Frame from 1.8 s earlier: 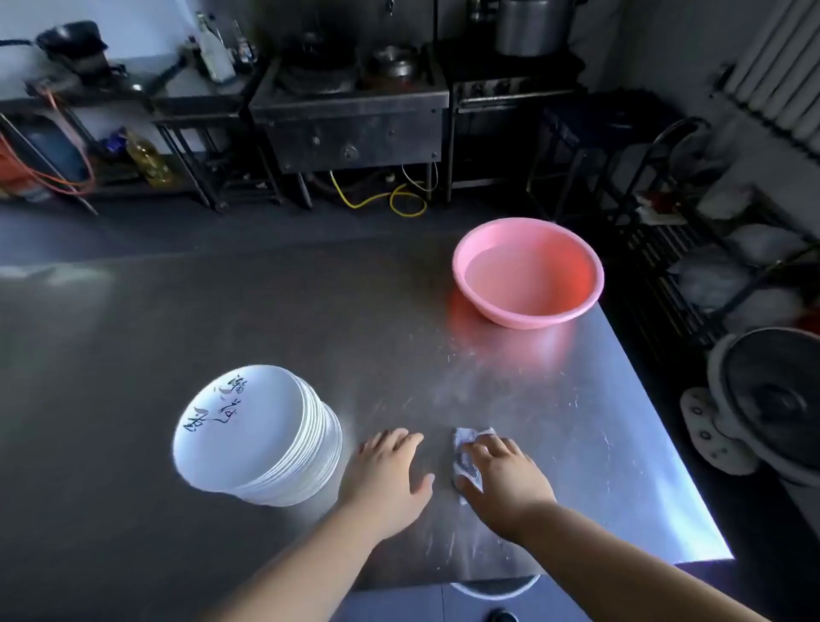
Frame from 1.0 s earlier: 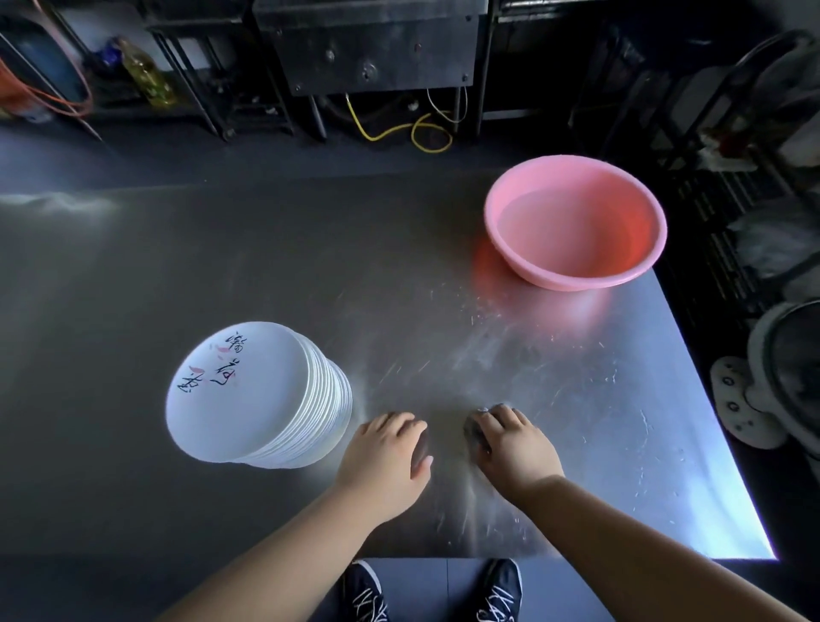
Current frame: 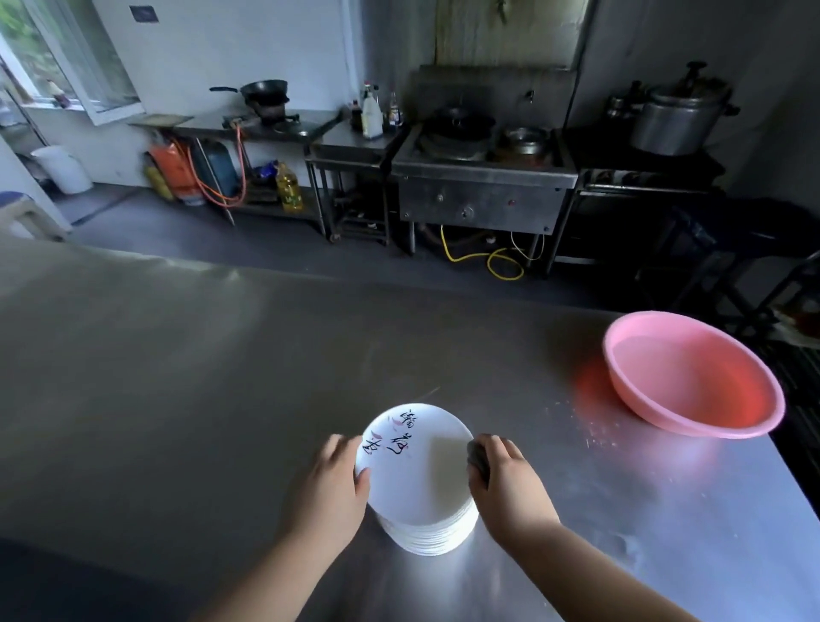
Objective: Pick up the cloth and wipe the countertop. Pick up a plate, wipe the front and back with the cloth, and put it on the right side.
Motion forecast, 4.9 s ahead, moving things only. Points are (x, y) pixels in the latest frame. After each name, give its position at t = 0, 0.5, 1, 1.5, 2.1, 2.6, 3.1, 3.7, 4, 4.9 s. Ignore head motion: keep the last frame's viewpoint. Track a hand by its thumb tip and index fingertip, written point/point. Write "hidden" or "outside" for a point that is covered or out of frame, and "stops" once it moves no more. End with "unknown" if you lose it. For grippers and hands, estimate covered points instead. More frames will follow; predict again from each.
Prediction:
small gray cloth: (478, 458) (474, 461) (556, 482) (658, 574) (614, 551) (597, 585) (597, 598) (623, 588) (635, 569) (639, 582)
white plate with calligraphy: (416, 463) (416, 462) (481, 473) (595, 569) (590, 574) stops
left hand: (365, 467)/(363, 441) (363, 469)/(371, 456) (421, 483)/(431, 455) (543, 578)/(552, 555) (551, 589)/(545, 548) (547, 595)/(535, 542) (544, 605)/(535, 544) stops
right hand: (475, 464)/(472, 452) (475, 475)/(466, 446) (550, 492)/(543, 455) (662, 591)/(644, 552) (620, 565)/(611, 532) outside/(552, 593) outside/(582, 590) outside/(607, 583) outside/(618, 570) outside/(621, 580)

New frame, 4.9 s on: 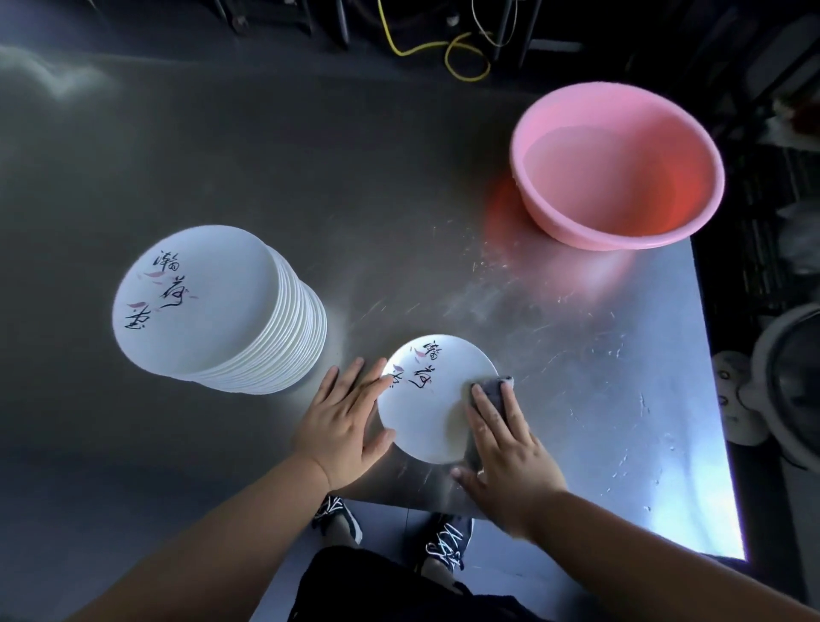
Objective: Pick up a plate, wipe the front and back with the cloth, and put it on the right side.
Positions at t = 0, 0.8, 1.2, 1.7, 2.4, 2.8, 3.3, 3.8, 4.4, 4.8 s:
small gray cloth: (488, 404) (485, 413) (489, 375) (488, 389) (479, 408) (482, 418) (504, 437) (529, 355) (695, 215) (588, 275)
white plate with calligraphy: (439, 399) (436, 392) (432, 391) (433, 391) (438, 385) (438, 380) (438, 381) (461, 308) (517, 326) (578, 288)
left hand: (388, 428)/(385, 378) (398, 434)/(381, 395) (396, 436)/(397, 429) (404, 441)/(403, 438) (396, 439)/(405, 414) (402, 435)/(408, 413) (395, 382)/(376, 369) (359, 280)/(393, 322) (458, 327)/(454, 258) (505, 287)/(489, 223)
right hand: (452, 463)/(475, 402) (435, 450)/(469, 401) (451, 416)/(479, 366) (448, 431)/(478, 375) (442, 439)/(470, 399) (463, 446)/(467, 435) (487, 400)/(497, 405) (542, 327)/(533, 336) (641, 277)/(686, 186) (527, 450)/(553, 290)

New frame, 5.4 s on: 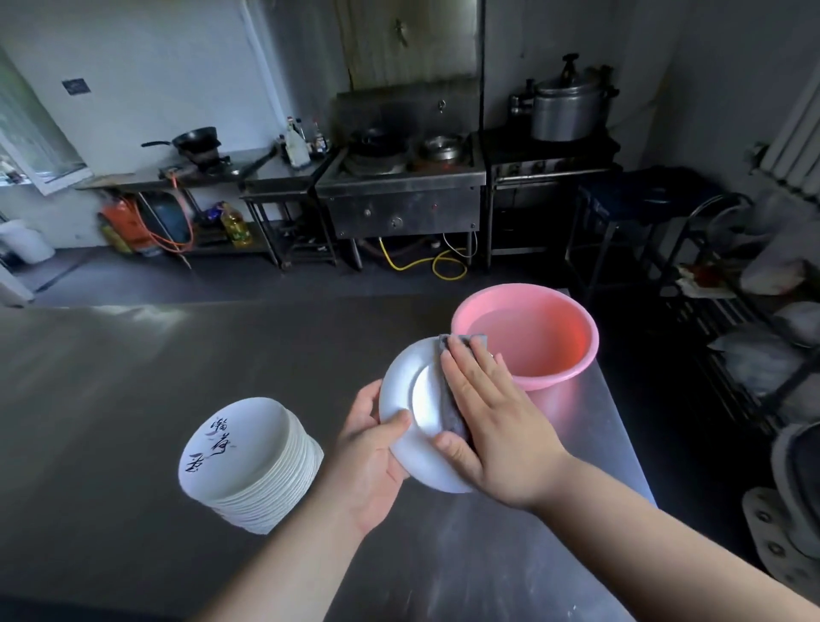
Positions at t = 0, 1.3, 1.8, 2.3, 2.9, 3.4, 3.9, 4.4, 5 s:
small gray cloth: (455, 385) (391, 361) (390, 346) (374, 362) (381, 338) (370, 349) (382, 348) (391, 340) (469, 433)
white plate with calligraphy: (442, 414) (338, 348) (316, 350) (303, 366) (310, 372) (304, 360) (320, 365) (327, 344) (384, 414)
left hand: (413, 413)/(406, 381) (305, 359)/(316, 320) (290, 372)/(309, 330) (276, 370)/(297, 338) (272, 346)/(302, 329) (286, 362)/(300, 335) (299, 367)/(313, 339) (317, 361)/(327, 330) (348, 415)/(369, 382)
right hand: (435, 426)/(452, 353) (397, 354)/(412, 301) (381, 353)/(401, 301) (363, 366)/(380, 313) (378, 346)/(367, 305) (347, 356)/(391, 308) (373, 367)/(392, 317) (341, 375)/(390, 330) (452, 383)/(468, 425)

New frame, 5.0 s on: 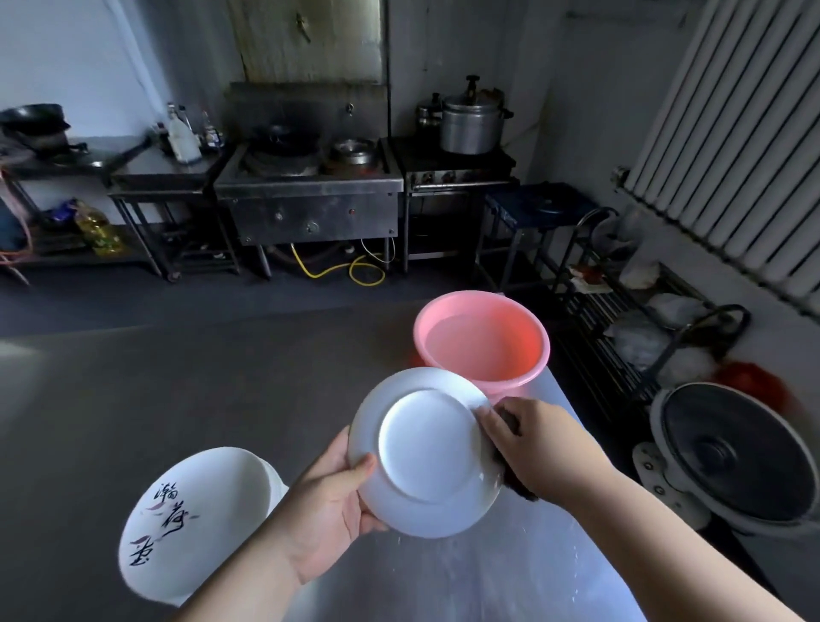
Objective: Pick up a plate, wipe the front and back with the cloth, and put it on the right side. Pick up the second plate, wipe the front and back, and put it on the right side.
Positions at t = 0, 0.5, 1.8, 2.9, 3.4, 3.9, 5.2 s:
small gray cloth: (511, 455) (577, 505) (586, 476) (273, 492) (294, 504) (433, 538) (398, 511)
white plate with calligraphy: (427, 451) (503, 486) (547, 501) (534, 498) stops
white plate with calligraphy: (195, 523) (195, 523) (195, 523) (204, 516) (221, 498) (365, 513) (411, 542)
left hand: (383, 459)/(393, 416) (437, 446)/(464, 466) (497, 496)/(472, 473) (130, 562)/(129, 551) (149, 542)/(147, 515) (313, 550)/(304, 504) (378, 590)/(361, 545)
right hand: (485, 406)/(506, 447) (568, 440)/(559, 501) (578, 476)/(582, 479) (258, 491)/(277, 485) (291, 491)/(296, 485) (428, 518)/(429, 512) (378, 571)/(390, 506)

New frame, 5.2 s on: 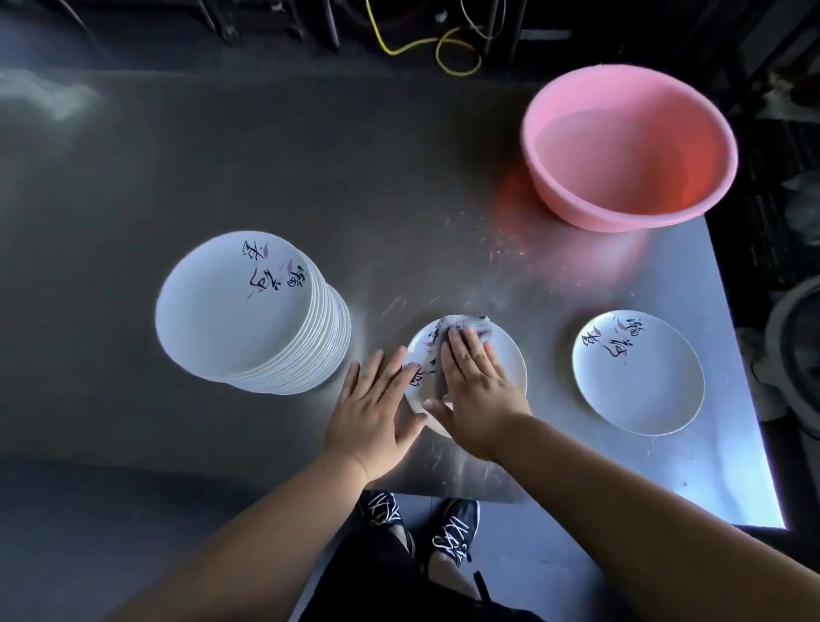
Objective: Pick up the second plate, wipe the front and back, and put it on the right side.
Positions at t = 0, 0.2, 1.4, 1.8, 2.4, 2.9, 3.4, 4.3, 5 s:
small gray cloth: (459, 344) (447, 375) (497, 375) (462, 321) (491, 328) (512, 380) (502, 405) (502, 380) (497, 376)
white plate with calligraphy: (465, 376) (465, 374) (464, 378) (459, 381) (459, 376) (461, 377) (457, 380) (451, 377) (452, 366)
left hand: (422, 410)/(410, 365) (420, 409)/(408, 364) (418, 412)/(408, 368) (414, 413)/(411, 368) (421, 413)/(409, 369) (422, 414)/(409, 371) (433, 428)/(405, 391) (426, 437)/(448, 418) (424, 424)/(430, 418)
right hand: (426, 397)/(449, 336) (423, 462)/(438, 393) (459, 442)/(483, 391) (464, 395)/(454, 338) (475, 392)/(483, 334) (472, 431)/(497, 375) (461, 447)/(493, 392) (468, 430)/(489, 377) (473, 431)/(483, 383)

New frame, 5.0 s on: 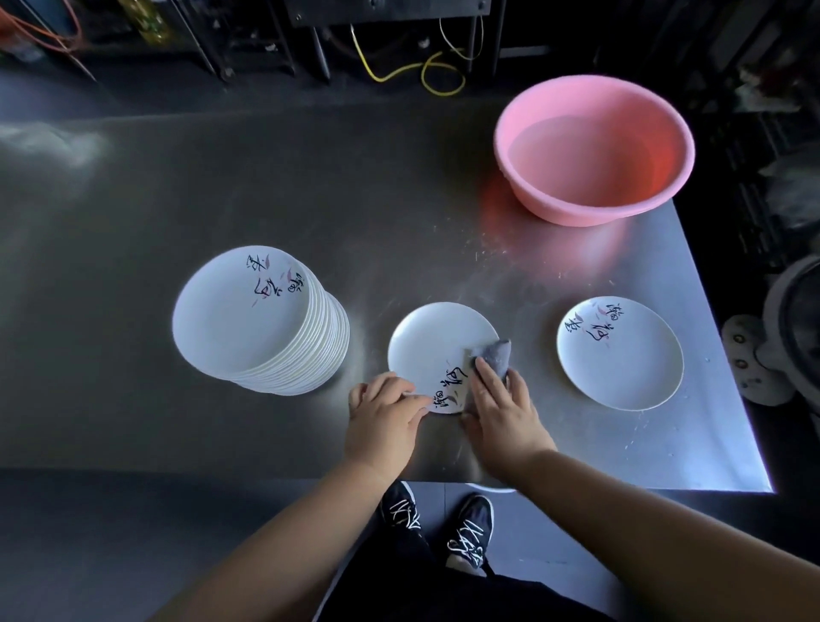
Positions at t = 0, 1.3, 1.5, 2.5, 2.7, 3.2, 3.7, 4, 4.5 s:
small gray cloth: (488, 365) (501, 360) (549, 286) (498, 125) (510, 91) (502, 128) (503, 164) (497, 26) outside
white plate with calligraphy: (445, 358) (450, 329) (467, 285) (503, 145) (496, 155) (468, 162) (422, 138) (454, 196) (466, 129)
left hand: (422, 414)/(427, 407) (406, 307)/(401, 336) (391, 236)/(407, 277) (437, 158)/(433, 123) (433, 159)/(426, 117) (401, 166)/(399, 123) (343, 141)/(349, 84) (350, 133)/(386, 86) (347, 83)/(381, 21)
right hand: (468, 418)/(475, 373) (514, 299)/(510, 335) (546, 242)/(551, 268) (459, 284)/(476, 147) (458, 208)/(501, 73) (450, 257)/(490, 123) (483, 252)/(499, 146) (507, 81)/outside outside

